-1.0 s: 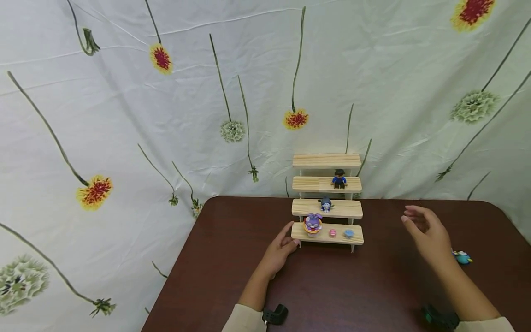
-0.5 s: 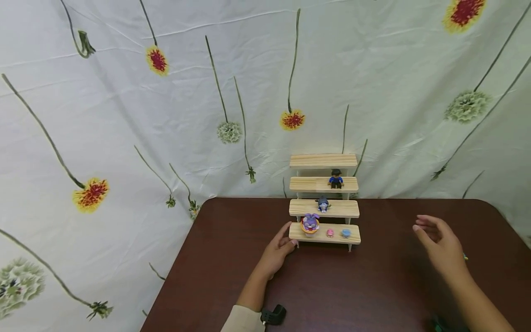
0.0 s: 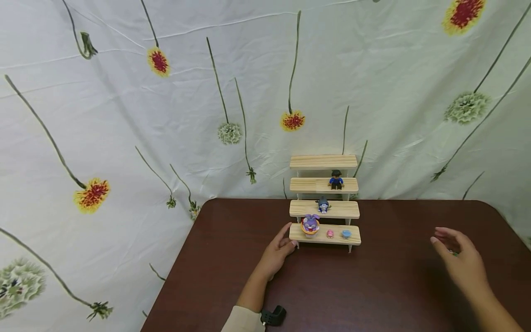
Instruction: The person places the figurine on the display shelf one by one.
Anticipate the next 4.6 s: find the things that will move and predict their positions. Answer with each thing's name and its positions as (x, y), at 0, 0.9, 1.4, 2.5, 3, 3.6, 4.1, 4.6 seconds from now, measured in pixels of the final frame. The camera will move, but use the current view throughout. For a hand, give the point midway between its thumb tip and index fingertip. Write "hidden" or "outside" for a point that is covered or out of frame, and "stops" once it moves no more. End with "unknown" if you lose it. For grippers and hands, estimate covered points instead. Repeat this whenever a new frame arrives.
blue and white figurine with teal hat: (455, 256) (455, 256) (455, 256) (457, 259) (458, 258) (459, 252) (453, 249) (444, 243)
right hand: (422, 233) (453, 243) (451, 244) (442, 252) (445, 251) (446, 247) (437, 241) (429, 237)

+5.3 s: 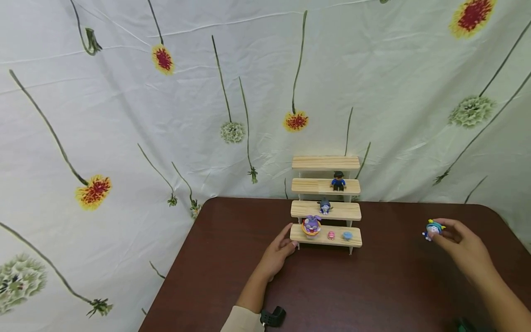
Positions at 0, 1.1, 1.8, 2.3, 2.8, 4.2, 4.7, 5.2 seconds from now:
blue and white figurine with teal hat: (433, 230) (404, 202) (387, 187) (377, 177) (367, 167) (354, 157) stops
right hand: (417, 227) (391, 197) (375, 182) (365, 174) (356, 164) (342, 156) (342, 156) (348, 156)

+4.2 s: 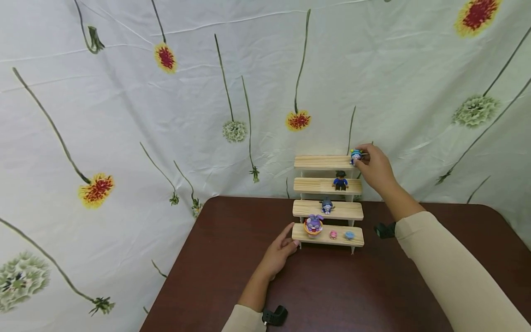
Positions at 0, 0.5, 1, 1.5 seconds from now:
right hand: (344, 155) (344, 155) (350, 155) (360, 160)

